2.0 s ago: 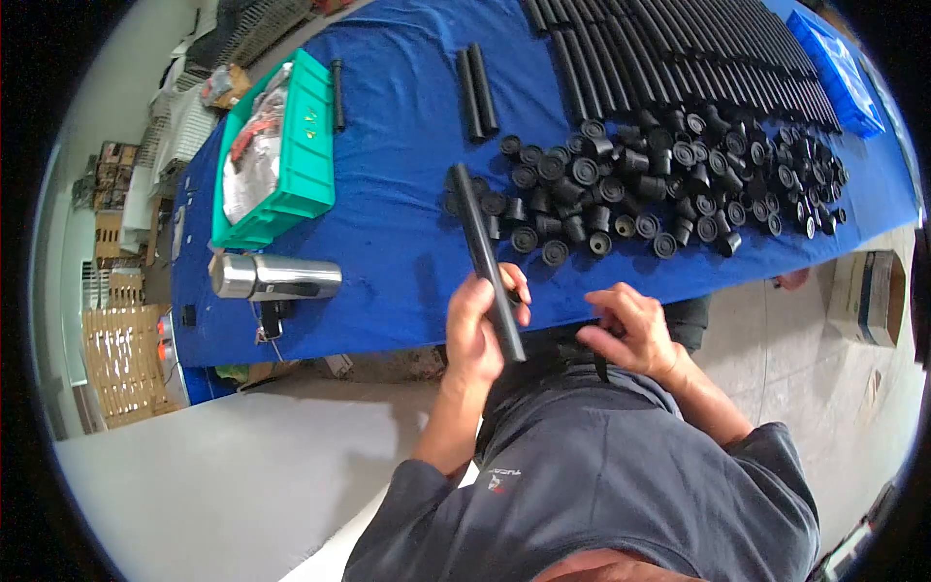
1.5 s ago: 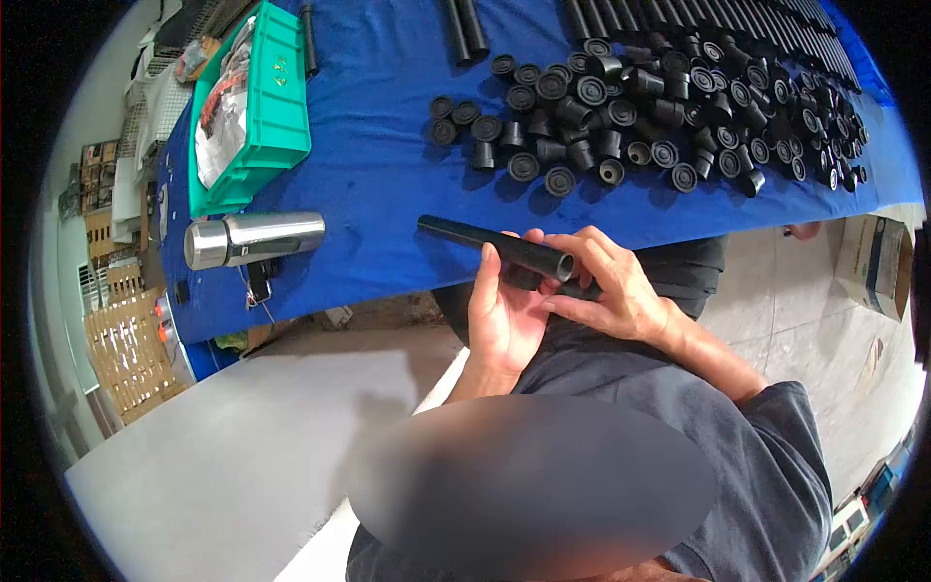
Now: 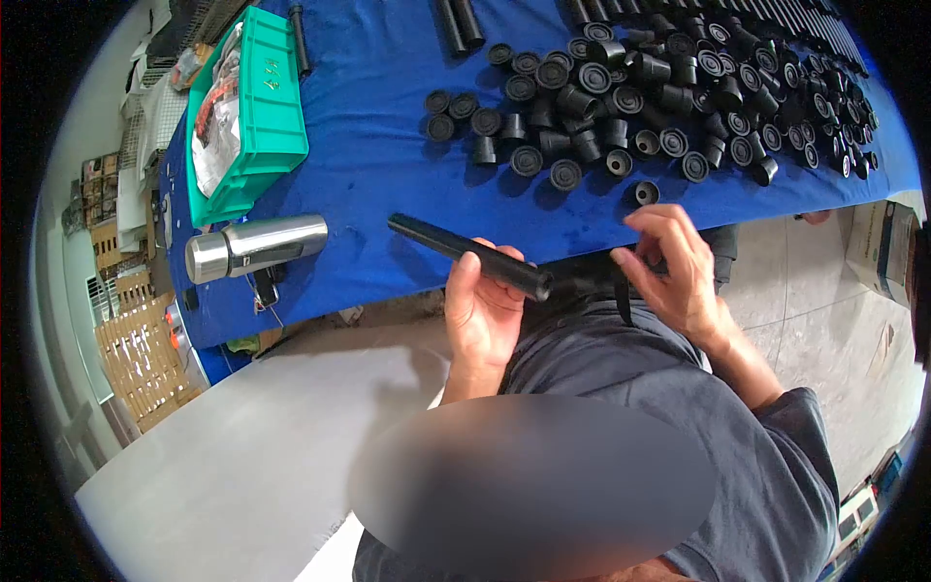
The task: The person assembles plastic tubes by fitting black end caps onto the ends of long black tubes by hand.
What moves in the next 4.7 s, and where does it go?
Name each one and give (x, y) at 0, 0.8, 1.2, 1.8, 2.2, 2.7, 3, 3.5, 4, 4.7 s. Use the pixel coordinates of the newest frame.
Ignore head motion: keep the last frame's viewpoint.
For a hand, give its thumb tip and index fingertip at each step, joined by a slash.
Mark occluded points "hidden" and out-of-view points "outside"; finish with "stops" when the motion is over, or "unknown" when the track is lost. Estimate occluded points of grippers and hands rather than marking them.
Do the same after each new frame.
long black plastic tube: (468, 255) (549, 311) (543, 304) (432, 282) (530, 284) (521, 291) (488, 279) (513, 282) (448, 245) (481, 251)
black end cap: (646, 194) (646, 194) (646, 194) (646, 194) (646, 194) (646, 194) (646, 194) (646, 194) (646, 194) (587, 255)
left hand: (456, 258)/(482, 243) (535, 353)/(534, 315) (516, 349)/(538, 317) (412, 299)/(378, 231) (518, 299)/(501, 259) (532, 317)/(529, 294) (462, 279)/(471, 258) (455, 288)/(494, 263) (456, 248)/(459, 220) (503, 258)/(494, 225)
right hand: (618, 258)/(630, 219) (563, 326)/(550, 283) (565, 325)/(555, 258) (567, 310)/(551, 251) (548, 311)/(525, 259) (561, 334)/(541, 251) (563, 329)/(546, 240) (547, 307)/(531, 256) (645, 222)/(667, 170) (581, 279)/(582, 232)

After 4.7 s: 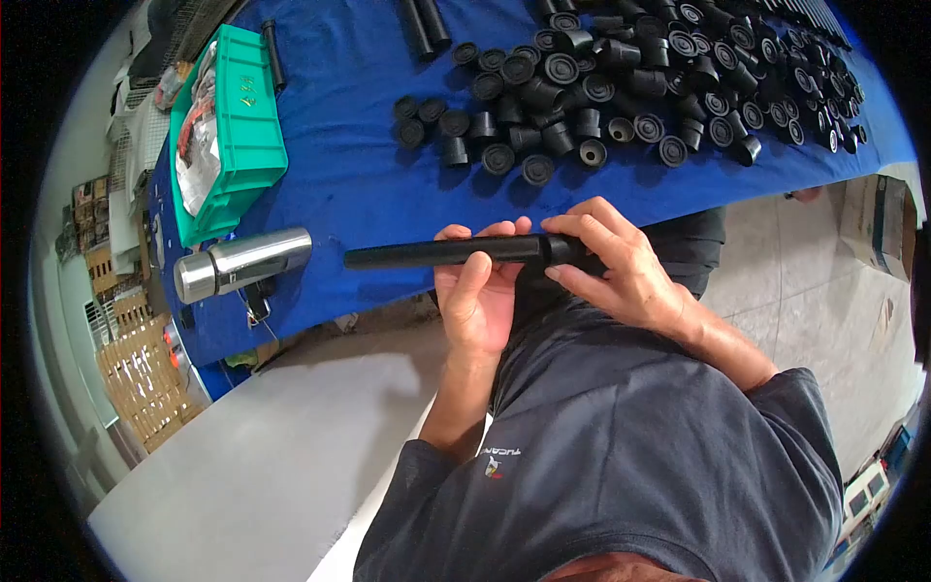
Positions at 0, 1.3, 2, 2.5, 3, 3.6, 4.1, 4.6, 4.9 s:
long black plastic tube: (454, 253) (457, 224) (474, 231) (471, 229) (471, 230) (468, 218) stops
black end cap: (561, 250) (572, 238) (585, 234) (582, 232) (583, 230) (581, 219) (578, 222) (572, 235) (575, 224)
left hand: (476, 258)/(465, 226) (500, 236)/(486, 201) (459, 237)/(456, 209) (461, 239)/(452, 208) (462, 241)/(450, 209) (458, 225)/(451, 198) (452, 223)/(448, 198) (459, 222)/(452, 193) (460, 218)/(452, 190)
right hand: (558, 274)/(555, 226) (548, 262)/(548, 220) (563, 255)/(563, 217) (554, 256)/(564, 217) (552, 249)/(558, 215) (552, 244)/(559, 210) (550, 243)/(554, 207) (546, 255)/(550, 206) (543, 241)/(554, 203)

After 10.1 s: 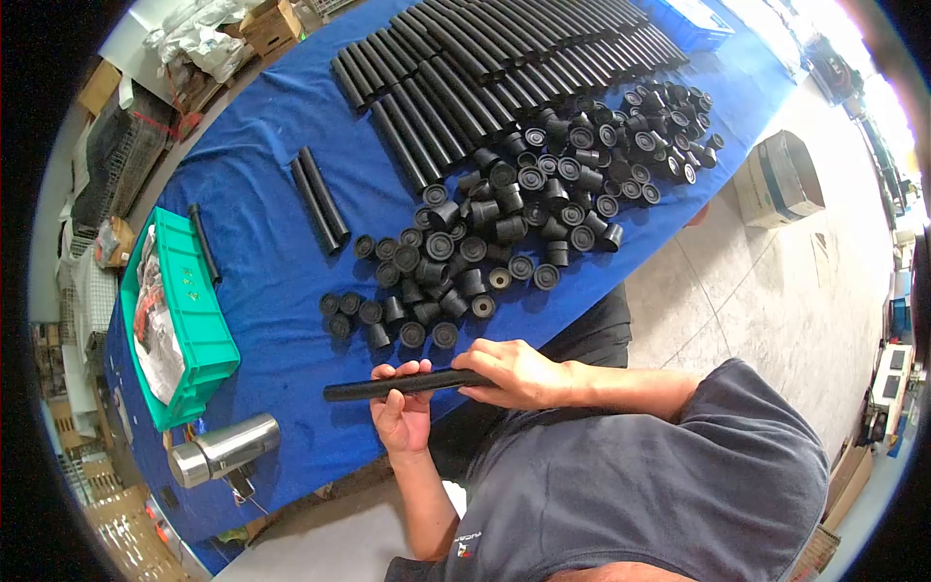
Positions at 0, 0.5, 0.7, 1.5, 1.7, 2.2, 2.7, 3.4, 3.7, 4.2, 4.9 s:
long black plastic tube: (406, 384) (402, 385) (403, 386) (402, 385) (401, 385) (400, 385) (400, 386) (403, 384) (403, 385) (406, 385) (425, 395)
black end cap: (483, 377) (477, 375) (477, 379) (474, 376) (475, 381) (472, 377) (469, 382) (477, 378) (478, 377) (480, 385) (492, 359)
left hand: (394, 393)/(386, 370) (394, 394)/(386, 371) (395, 395)/(387, 370) (392, 393)/(386, 369) (392, 392)/(387, 369) (393, 391)/(388, 370) (395, 395)/(387, 371) (395, 393)/(389, 367) (391, 393)/(387, 369) (393, 392)/(390, 366) (407, 413)/(383, 395)
right hand: (465, 395)/(458, 363) (460, 391)/(454, 361) (465, 395)/(459, 365) (464, 399)/(458, 367) (463, 395)/(456, 364) (460, 395)/(455, 365) (463, 399)/(454, 370) (466, 397)/(457, 365) (465, 398)/(456, 365) (466, 399)/(459, 367) (485, 379)/(474, 357)

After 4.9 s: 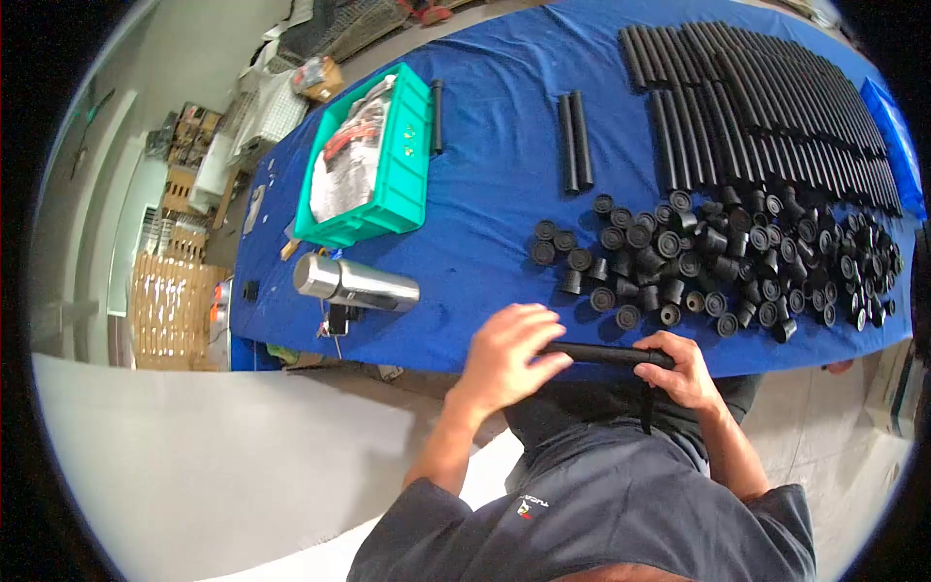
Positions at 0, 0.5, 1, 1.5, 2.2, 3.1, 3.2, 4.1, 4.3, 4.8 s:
long black plastic tube: (589, 354) (501, 237) (447, 187) (437, 203) (431, 208) (431, 197) stops
black end cap: (662, 359) (519, 180) (448, 140) (439, 156) hidden (436, 148) stops
long black plastic tube: (569, 144) (569, 144) (569, 144) (569, 144) (569, 144) (569, 144) (565, 143) (466, 231) (518, 313) (524, 320)
left hand: (564, 358)/(558, 330) (508, 267)/(493, 248) (451, 173)/(441, 178) (443, 198)/(434, 198) (436, 188)/(432, 188) (547, 159)/(562, 139) (549, 153)/(556, 142) (455, 227)/(476, 214) (507, 315)/(522, 295) (517, 325)/(526, 305)
right hand: (637, 373)/(639, 350) (645, 373)/(647, 335) (643, 363)/(643, 347) (645, 360)/(644, 346) (646, 358)/(643, 346) (643, 359)/(642, 345) (643, 359)/(642, 345) (639, 363)/(641, 353) (635, 364)/(643, 358) (621, 335)/(636, 310)

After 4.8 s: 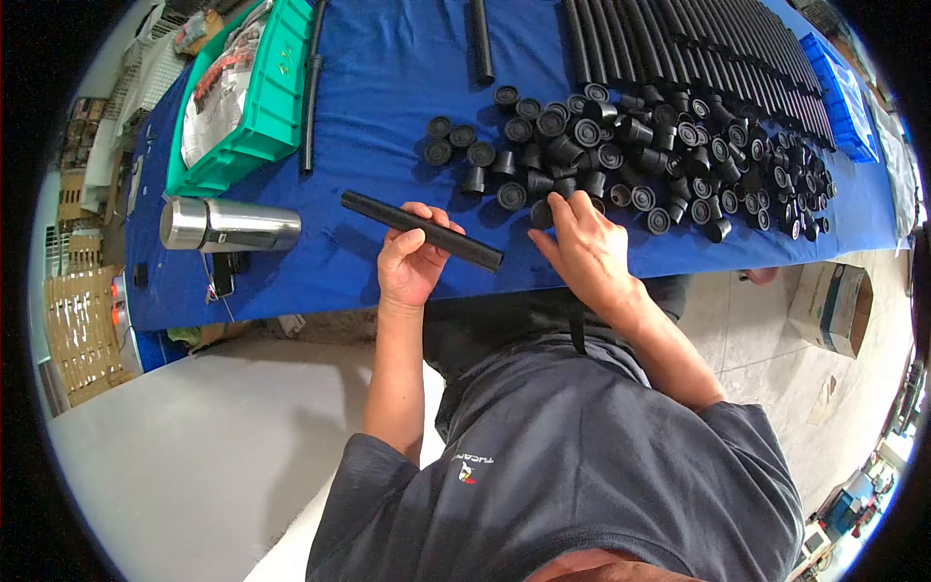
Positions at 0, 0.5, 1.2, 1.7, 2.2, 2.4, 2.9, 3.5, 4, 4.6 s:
long black plastic tube: (422, 228) (422, 231) (425, 229) (494, 285) (536, 269) (557, 280) (452, 264) (485, 277) (485, 292) (450, 277)
black end cap: (543, 214) (572, 263) (617, 234) stops
left hand: (415, 234)/(423, 210) (415, 235)/(422, 210) (415, 235)/(425, 211) (449, 280)/(486, 266) (526, 329)/(518, 337) (531, 302)/(522, 260) (439, 255)/(453, 240) (462, 284)/(485, 261) (446, 298)/(470, 277) (444, 282)/(461, 257)
right hand: (539, 235)/(555, 205) (565, 277)/(583, 244) (608, 270)/(633, 226) (535, 310)/(521, 266) (557, 284)/(557, 256) (573, 274)/(575, 263) (531, 333)/(517, 266) (532, 307)/(525, 255) (531, 304)/(524, 272) (578, 282)/(608, 242)

